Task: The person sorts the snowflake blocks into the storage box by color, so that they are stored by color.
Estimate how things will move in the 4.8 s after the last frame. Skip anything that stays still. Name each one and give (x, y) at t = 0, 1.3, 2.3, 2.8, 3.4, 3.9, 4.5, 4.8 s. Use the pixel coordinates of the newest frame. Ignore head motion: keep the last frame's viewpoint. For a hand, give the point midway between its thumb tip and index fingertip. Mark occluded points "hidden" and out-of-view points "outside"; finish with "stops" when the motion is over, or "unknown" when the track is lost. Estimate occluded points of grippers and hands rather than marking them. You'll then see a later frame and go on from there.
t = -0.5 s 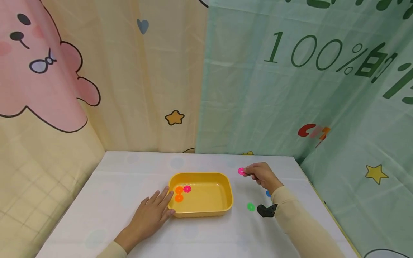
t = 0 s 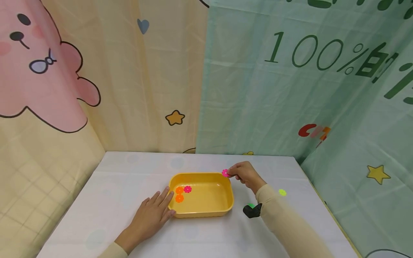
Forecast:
pink snowflake block: (226, 173) (198, 185) (190, 196) stops
right hand: (226, 173) (198, 185) (189, 194) (188, 196) (192, 192) (208, 179) (247, 174) (265, 177)

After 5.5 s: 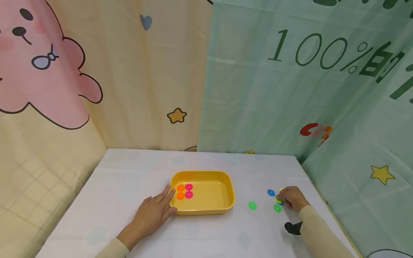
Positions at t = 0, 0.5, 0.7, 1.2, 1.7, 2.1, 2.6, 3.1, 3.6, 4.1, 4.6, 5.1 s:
yellow snowflake block: (279, 199) (279, 199) (279, 199) (279, 199) (280, 198) (280, 195) (271, 181) (254, 168) (237, 164) (231, 165) (222, 165) (211, 169)
right hand: (279, 198) (280, 200) (281, 200) (281, 201) (282, 201) (282, 195) (274, 181) (256, 167) (238, 162) (232, 164) (222, 164) (211, 168)

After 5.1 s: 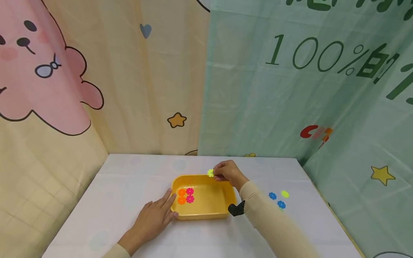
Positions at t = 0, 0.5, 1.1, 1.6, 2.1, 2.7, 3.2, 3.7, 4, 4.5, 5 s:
yellow snowflake block: (211, 173) (206, 178) (203, 183) (197, 190) stops
right hand: (212, 172) (207, 177) (203, 182) (198, 189) (199, 190) (202, 185) (218, 172) (249, 169) (267, 174) (290, 186) (290, 192)

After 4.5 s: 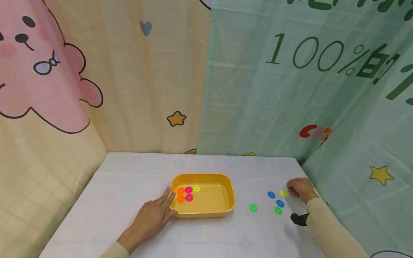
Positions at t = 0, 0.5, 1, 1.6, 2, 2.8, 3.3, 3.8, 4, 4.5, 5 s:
yellow snowflake block: (284, 193) (284, 193) (284, 194) (283, 194) (284, 193) (282, 195) (273, 184) (262, 173) (258, 169) (246, 164) (230, 163)
right hand: (289, 185) (289, 191) (285, 192) (283, 195) (285, 196) (286, 195) (277, 184) (265, 174) (260, 171) (248, 165) (231, 164)

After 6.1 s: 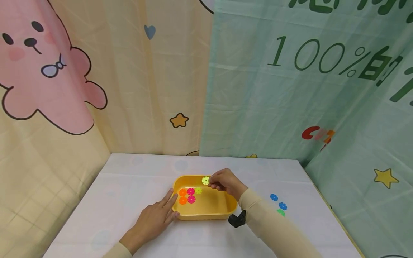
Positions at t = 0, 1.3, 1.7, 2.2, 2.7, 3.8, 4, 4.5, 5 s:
yellow snowflake block: (206, 181) (199, 197) stops
right hand: (207, 181) (201, 196) (201, 197) (205, 193) (216, 183) (273, 180) (279, 187) (281, 198) (276, 197)

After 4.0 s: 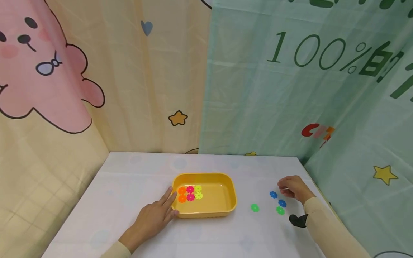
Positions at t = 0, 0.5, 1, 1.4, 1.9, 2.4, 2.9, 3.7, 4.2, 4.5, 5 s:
blue snowflake block: (274, 194) (274, 194) (273, 194) (273, 194) (272, 194) (272, 193) (270, 185) (254, 172) (238, 169) (227, 172) (213, 180)
right hand: (278, 185) (281, 195) (275, 195) (274, 196) (274, 196) (275, 195) (272, 187) (256, 173) (240, 169) (227, 172) (213, 180)

